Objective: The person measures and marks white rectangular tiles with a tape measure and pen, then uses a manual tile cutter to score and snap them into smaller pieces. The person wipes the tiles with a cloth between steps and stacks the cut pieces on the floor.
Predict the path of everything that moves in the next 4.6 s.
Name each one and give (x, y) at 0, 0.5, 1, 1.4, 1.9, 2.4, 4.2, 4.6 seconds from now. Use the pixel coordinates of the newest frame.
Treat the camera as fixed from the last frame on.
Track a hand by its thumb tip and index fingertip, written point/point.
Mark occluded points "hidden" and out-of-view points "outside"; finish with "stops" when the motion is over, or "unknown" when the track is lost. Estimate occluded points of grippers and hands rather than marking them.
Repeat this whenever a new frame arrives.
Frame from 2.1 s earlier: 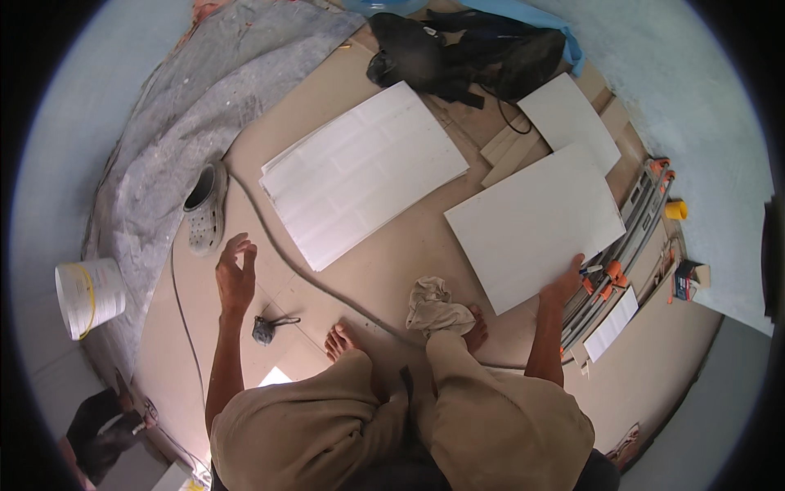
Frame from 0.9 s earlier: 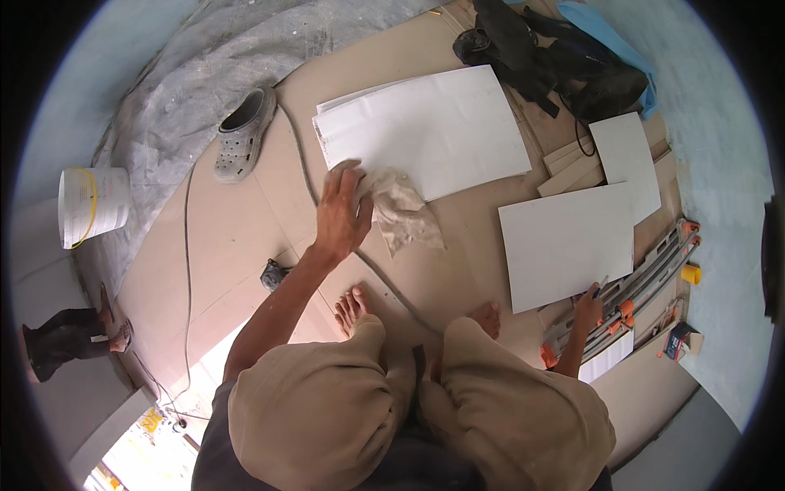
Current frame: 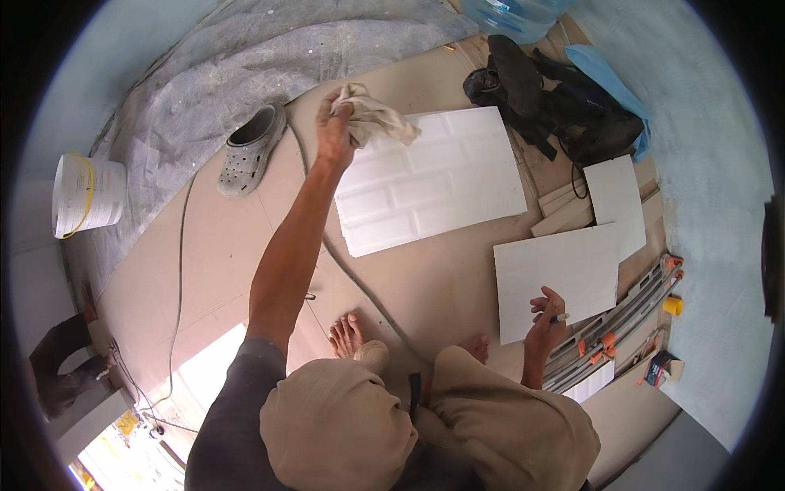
beige cloth rag: (372, 118) (359, 126) (410, 166) (400, 158) (407, 171) (396, 158) (386, 151) (375, 143)
blue pen with white cap: (558, 318) (536, 307) (533, 306) (508, 315) (434, 332) (431, 327) (459, 317) (464, 316)
left hand: (350, 101)/(350, 88) (395, 141)/(395, 113) (425, 205)/(437, 180) (416, 192)/(431, 167) (405, 197)/(420, 174) (396, 184)/(409, 163) (388, 177)/(399, 148) (382, 162)/(384, 132)
right hand: (557, 297)/(544, 290) (530, 286)/(513, 282) (527, 283)/(509, 279) (499, 296)/(483, 295) (435, 334)/(428, 318) (428, 325)/(428, 315) (449, 303)/(442, 302) (455, 301)/(447, 300)

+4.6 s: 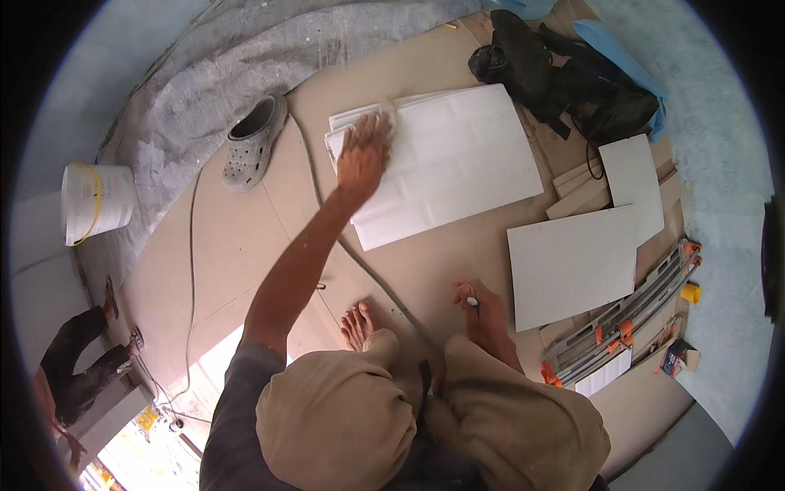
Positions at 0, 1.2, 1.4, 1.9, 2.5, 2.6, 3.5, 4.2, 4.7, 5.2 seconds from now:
beige cloth rag: (373, 126) (372, 123) (407, 161) (406, 312) stops
tape measure: (278, 285) (278, 285) (278, 285) (278, 285) (350, 293) (358, 294) (342, 267) (345, 257) stops
blue pen with white cap: (473, 302) (489, 295) (491, 297) (483, 292) (411, 285) (409, 283) (557, 191) (544, 193) (459, 220) (451, 225)
left hand: (382, 145)/(381, 114) (374, 142)/(381, 113) (397, 196)/(411, 166) (375, 302)/(368, 274) (361, 289)/(356, 277) (371, 289)/(364, 276) (354, 264)/(349, 274) (358, 254)/(353, 267) (362, 253)/(356, 270) (364, 256)/(352, 275)
right hand: (463, 287)/(456, 286) (476, 280)/(469, 276) (481, 279)/(472, 277) (468, 275)/(459, 275) (397, 289)/(400, 287) (396, 289)/(399, 287) (544, 194)/(549, 208) (557, 172)/(520, 182) (431, 224)/(434, 227) (427, 230)/(433, 228)

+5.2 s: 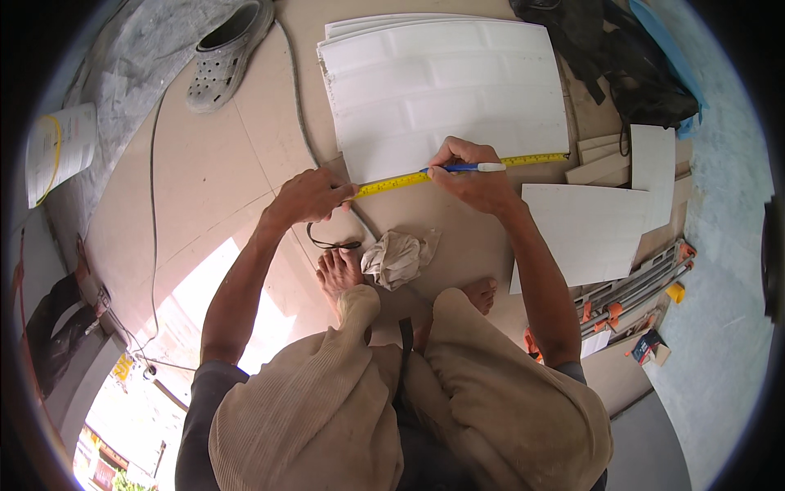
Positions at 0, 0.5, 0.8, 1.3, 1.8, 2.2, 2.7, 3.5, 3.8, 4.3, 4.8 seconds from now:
tape measure: (334, 193) (334, 193) (335, 194) (328, 186) (302, 63) (295, 58) stops
blue pen with white cap: (464, 168) (461, 169) (462, 168) (491, 153) (531, 137) (520, 104) (446, 9) (426, 8) stops
left hand: (352, 190)/(336, 210) (354, 188)/(337, 211) (355, 188)/(337, 211) (350, 179)/(332, 201) (323, 59)/(304, 86) (314, 55)/(295, 79) (320, 51)/(298, 75) (322, 55)/(300, 81) stops
right hand: (434, 169)/(441, 167) (433, 169)/(440, 167) (433, 168)/(442, 167) (458, 143)/(460, 146) (490, 121)/(494, 121) (480, 92)/(481, 92) (413, 15)/(416, 18) (399, 24)/(406, 27) stops

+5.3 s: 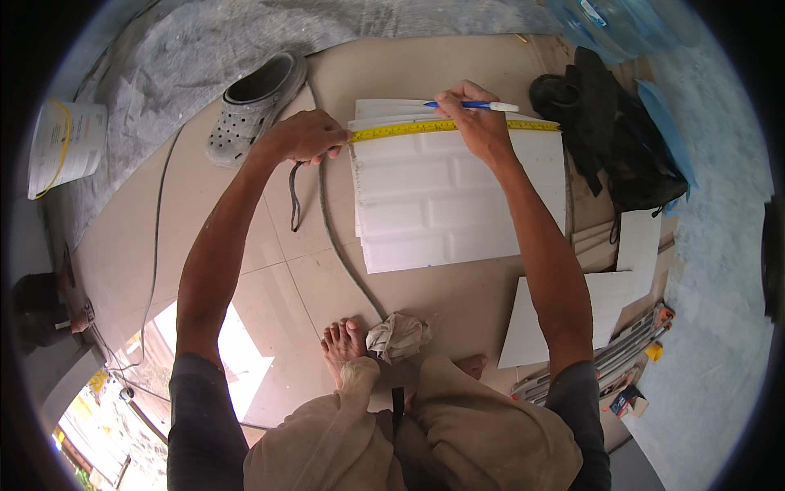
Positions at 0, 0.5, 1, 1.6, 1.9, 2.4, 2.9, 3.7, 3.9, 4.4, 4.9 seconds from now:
tape measure: (326, 139) (306, 184) (276, 235) (295, 258) (295, 258) (295, 258) (295, 258) hidden hidden hidden hidden
blue pen with white cap: (472, 106) (544, 237) (421, 272) (446, 262) stops
large white rectangular tile: (459, 193) (459, 193) (459, 193) (470, 184) (457, 172) (590, 251) (616, 360) (574, 191) (543, 143) (552, 102) (603, 191)
large white rectangular tile: (567, 317) (567, 317) (567, 317) (567, 317) (567, 317) (567, 317) (567, 317) (552, 285) (567, 302) (587, 406) (533, 421)
left hand: (349, 136)/(325, 155) (322, 166)/(318, 168) (289, 223)/(269, 211) (352, 214)/(339, 211) (336, 193)/(315, 191) (680, 216)/(683, 149) (700, 312)/(684, 272) unknown
right hand: (443, 95)/(443, 105) (540, 206)/(505, 222) (426, 278)/(433, 267) (471, 227)/(464, 236) (480, 215)/(470, 227) (579, 279)/(568, 284) (622, 386)/(611, 385) (545, 324)/(533, 318) (559, 340)/(548, 333) (572, 436)/(566, 430) (517, 441)/(511, 439)

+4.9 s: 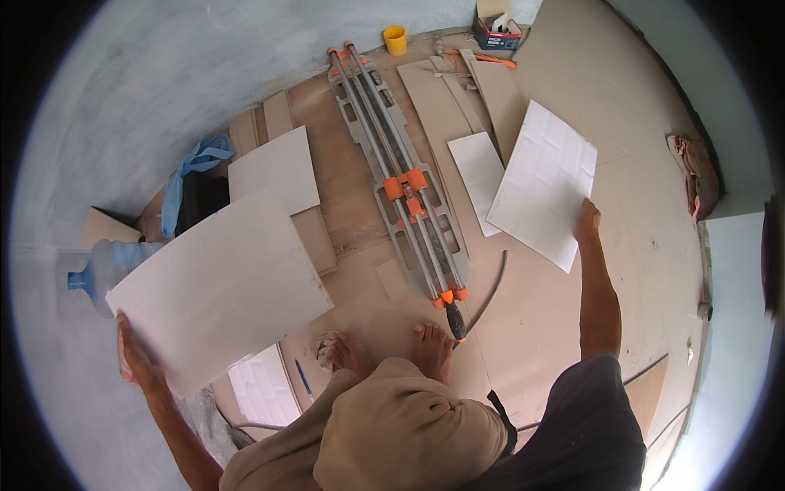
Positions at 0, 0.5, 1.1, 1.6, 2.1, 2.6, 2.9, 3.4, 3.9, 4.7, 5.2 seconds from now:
large white rectangular tile: (221, 288) (268, 217) (294, 181) (322, 164) (338, 135) (342, 128) (343, 124) (345, 123) (343, 121) (350, 129) (356, 130)
large white rectangular tile: (545, 184) (549, 195) (554, 199) (546, 184) stops
shorter white tile: (273, 173) (273, 173) (273, 173) (273, 173) (273, 173) (273, 173) (273, 173) (273, 173) (273, 173) (275, 194) (276, 193)
left hand: (120, 320)/(128, 310) (177, 223)/(189, 227) (212, 171)/(221, 181) (242, 149)/(254, 158) (260, 137)/(270, 146) (271, 134)/(267, 155) (277, 132)/(265, 153) (280, 132)/(263, 151) (281, 127)/(267, 150) (272, 128)/(264, 145) (271, 129)/(263, 145)
right hand: (582, 195)/(579, 207) (588, 211)/(584, 220) (584, 213)/(591, 217) (432, 170)/(432, 151) (417, 153)/(421, 136) (416, 139)/(423, 128) (417, 135)/(425, 124) (420, 132)/(427, 122) (423, 131)/(430, 121) (317, 196)/(324, 195) (318, 197)/(324, 201)

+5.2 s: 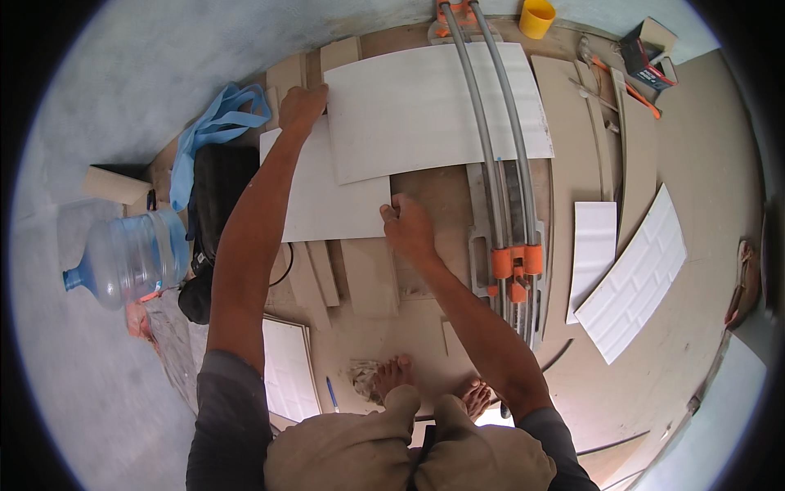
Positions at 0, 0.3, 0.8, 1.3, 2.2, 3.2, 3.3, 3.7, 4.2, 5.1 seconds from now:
large white rectangular tile: (439, 109) (423, 109) (413, 103) (407, 102) (403, 98) (396, 97) (398, 97) (415, 103) (423, 108) (439, 106)
shorter white tile: (323, 185) (316, 190) (332, 219) (364, 244) (453, 321) (612, 394) (612, 400) (609, 402) (609, 396) (609, 389)
left hand: (322, 87)/(307, 104) (320, 88)/(302, 100) (312, 87)/(296, 96) (308, 88)/(294, 96) (315, 77)/(286, 90) (310, 74)/(286, 99) (311, 74)/(292, 103) (312, 77)/(302, 100) (307, 85)/(295, 103) (381, 167)/(344, 125)
right hand: (381, 207)/(387, 209) (377, 205)/(382, 214) (385, 250)/(387, 257) (416, 276)/(420, 273) (496, 370)/(504, 362) (579, 445)/(575, 437) (576, 445)/(572, 438) (573, 435)/(568, 434) (574, 427)/(569, 422) (586, 413)/(585, 419)

